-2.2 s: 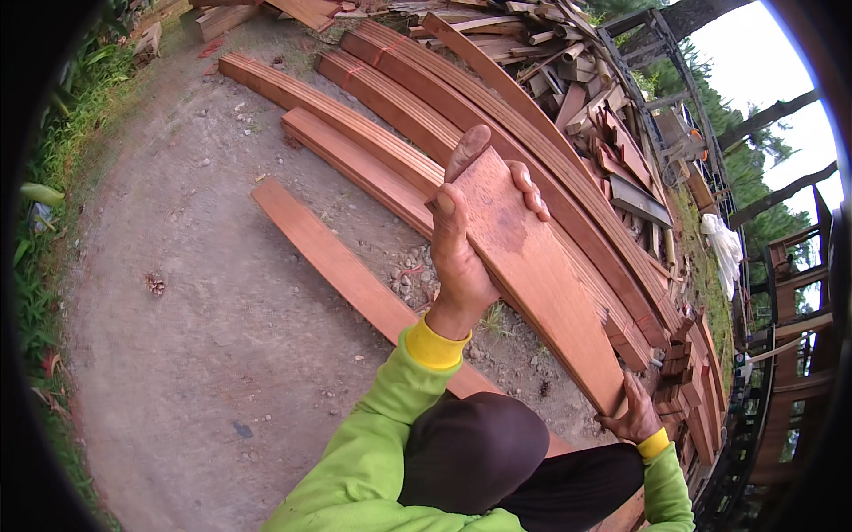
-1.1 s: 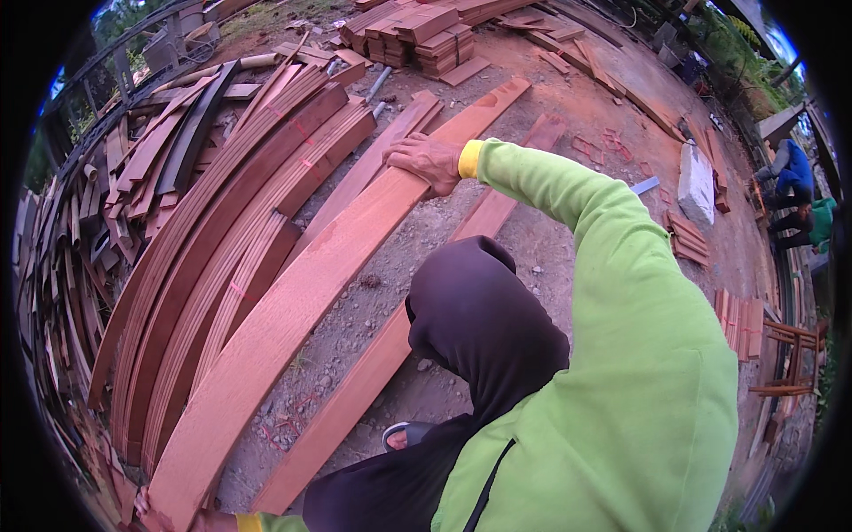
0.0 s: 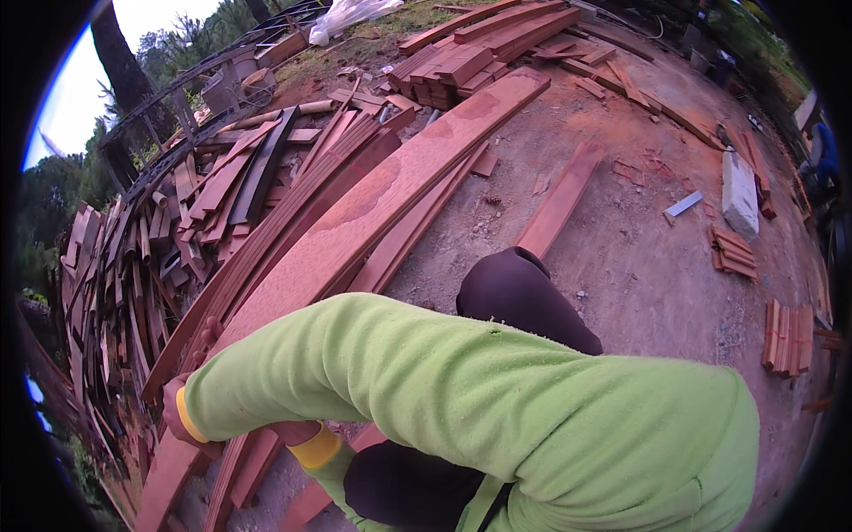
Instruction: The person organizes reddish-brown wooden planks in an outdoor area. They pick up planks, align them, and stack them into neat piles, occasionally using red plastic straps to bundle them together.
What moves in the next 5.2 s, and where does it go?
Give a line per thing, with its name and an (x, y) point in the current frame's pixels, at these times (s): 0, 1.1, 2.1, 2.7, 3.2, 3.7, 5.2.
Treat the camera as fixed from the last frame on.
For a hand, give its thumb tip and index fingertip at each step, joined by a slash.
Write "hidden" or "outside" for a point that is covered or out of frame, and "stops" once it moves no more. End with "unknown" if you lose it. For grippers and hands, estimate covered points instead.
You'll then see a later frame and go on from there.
reddish-brown plank with dark stains: (286, 286) (299, 285) (297, 296) (311, 289) (341, 294) (307, 381) (280, 324)
long reddish-brown plank: hidden (298, 282) (297, 293) (311, 283) (337, 287) (303, 374) (292, 289)
left hand: (235, 390)/(230, 365) (191, 478)/(194, 462) (207, 483)/(211, 467) (215, 478)/(215, 461) (238, 464)/(236, 442) (263, 432)/(259, 420) (237, 386)/(246, 361)
right hand: (222, 453)/(207, 428) (336, 299)/(332, 278) (344, 296)/(333, 275) (359, 286)/(351, 254) (378, 290)/(384, 250) (373, 335)/(355, 301) (377, 266)/(346, 233)

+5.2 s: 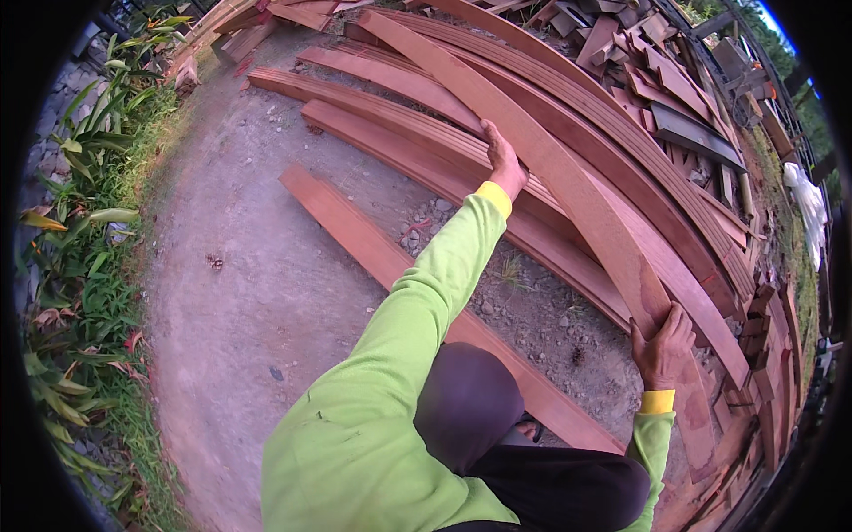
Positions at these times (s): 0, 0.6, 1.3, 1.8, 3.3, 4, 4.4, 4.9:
reddish-brown plank with dark stains: (575, 193) (584, 206) (548, 321) (539, 332) (474, 268) (461, 272) (462, 261) (464, 223)
long reddish-brown plank: (606, 199) (588, 158) stops
reddish-brown plank with red end: (513, 219) (513, 219) (513, 219) (565, 258) (520, 243) (524, 239) (528, 216) (521, 213)
left hand: (479, 119)/(505, 124) (519, 127)/(547, 132) (372, 201)/(412, 193) (440, 246)/(466, 244) (389, 199)/(418, 200) (380, 224)/(408, 210) (372, 211)/(409, 191) (362, 208)/(417, 160)
right hand: (638, 324)/(678, 300) (637, 341)/(674, 317) (598, 386)/(625, 356) (635, 340)/(657, 324) (638, 377)/(657, 339) (668, 375)/(686, 338) (651, 354)/(672, 322) (589, 366)/(605, 314)

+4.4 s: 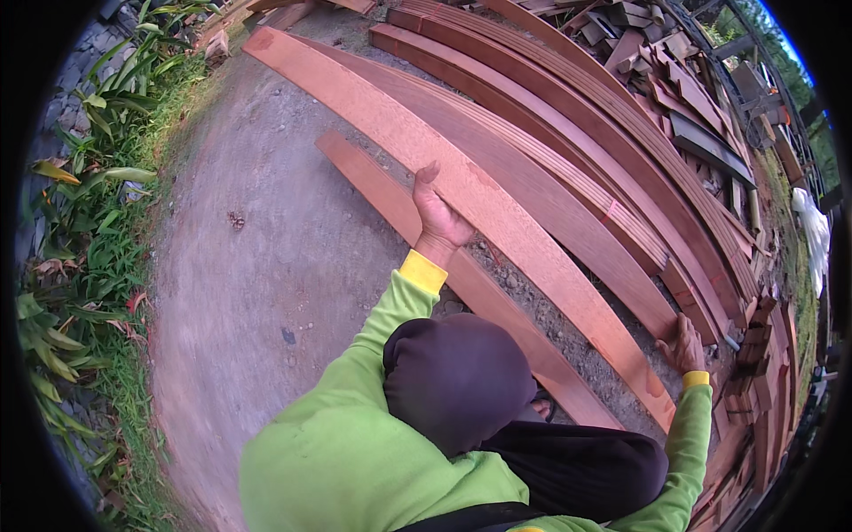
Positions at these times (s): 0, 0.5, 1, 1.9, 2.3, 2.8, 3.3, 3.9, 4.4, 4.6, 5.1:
reddish-brown plank with dark stains: (503, 219) (513, 178) (588, 49) (585, 207) (619, 317) (645, 327) (632, 315) (612, 301) (616, 301) stops
reddish-brown plank with red end: (552, 202) (561, 179) (524, 130) hidden hidden hidden hidden (636, 334) (647, 337) (648, 339) (654, 339)
left hand: (425, 163)/(458, 152) (429, 147)/(474, 120) (365, 56)/(446, 27) (348, 76)/(460, 48) (287, 96)/(355, 54) (407, 89)/(463, 79) (403, 127)/(485, 96) (389, 155)/(466, 95) (382, 160)/(483, 107) (404, 181)/(493, 105) (390, 201)/(491, 107)
right hand: (662, 342)/(682, 312) (613, 333)/(630, 280) (712, 331)/(744, 264) (638, 352)/(672, 295) (622, 365)/(645, 321) (671, 421)/(690, 392) (659, 414)/(693, 371) (656, 416)/(690, 361) (660, 421)/(695, 367) stops

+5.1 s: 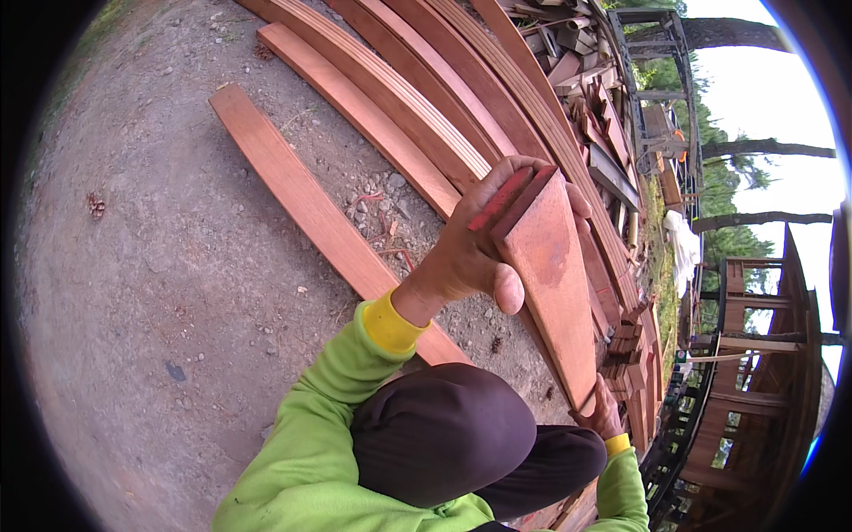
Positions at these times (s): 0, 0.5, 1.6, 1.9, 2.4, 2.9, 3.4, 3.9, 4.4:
reddish-brown plank with dark stains: (570, 339) (564, 339) (561, 343) (560, 344) (557, 343) (552, 344) (550, 346) (552, 349) (549, 353)
reddish-brown plank with red end: (543, 339) (545, 339) (542, 343) (541, 344) (540, 343) (536, 344) (536, 351) (538, 356) (535, 359)
left hand: (498, 313)/(557, 168) (490, 317)/(559, 168) (483, 327)/(558, 181) (488, 323)/(553, 178) (492, 325)/(550, 187) (509, 308)/(544, 193) (508, 267)/(539, 172) (489, 275)/(534, 177) (481, 276)/(525, 182)

